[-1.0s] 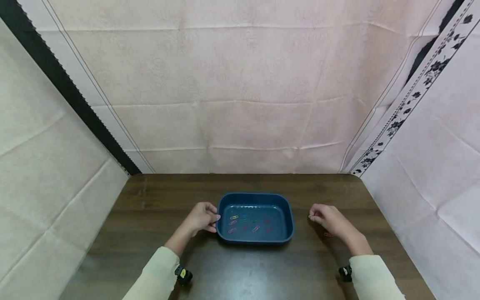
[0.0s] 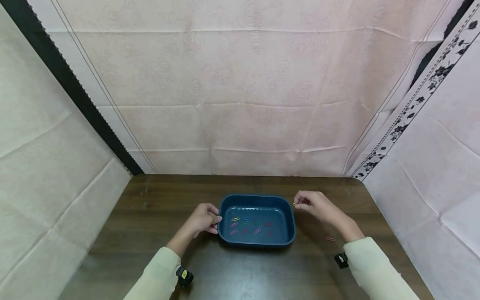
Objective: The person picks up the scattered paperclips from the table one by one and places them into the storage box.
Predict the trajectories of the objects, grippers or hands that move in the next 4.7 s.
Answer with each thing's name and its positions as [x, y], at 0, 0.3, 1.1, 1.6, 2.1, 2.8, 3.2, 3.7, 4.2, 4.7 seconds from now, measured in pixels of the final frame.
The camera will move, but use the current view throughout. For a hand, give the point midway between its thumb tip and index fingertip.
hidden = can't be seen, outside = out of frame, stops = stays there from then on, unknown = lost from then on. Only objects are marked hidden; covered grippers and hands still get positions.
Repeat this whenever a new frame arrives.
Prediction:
yellow paperclip: [294, 205] [285, 201] [267, 205] [260, 211] [256, 214] stops
right hand: [293, 205] [284, 203] [266, 205] [259, 212] [256, 215] [254, 217] [253, 218] [254, 217] [255, 210] [263, 210]

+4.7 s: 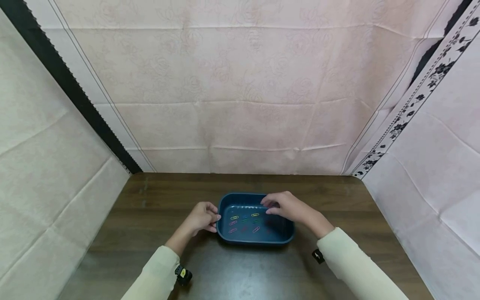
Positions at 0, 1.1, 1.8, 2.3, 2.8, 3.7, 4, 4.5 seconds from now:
pink paperclip: hidden [328, 237] [328, 237] [328, 237] [327, 236] [327, 234] [325, 232] [319, 224]
right hand: [262, 208] [302, 204] [317, 219] [322, 231] [324, 236] [326, 235] [324, 233] [320, 225]

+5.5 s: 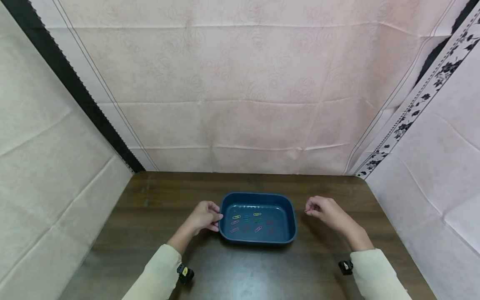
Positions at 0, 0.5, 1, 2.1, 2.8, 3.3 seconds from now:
pink paperclip: [305, 212] [294, 206] [281, 204] [266, 213] stops
right hand: [305, 212] [294, 206] [280, 204] [266, 214] stops

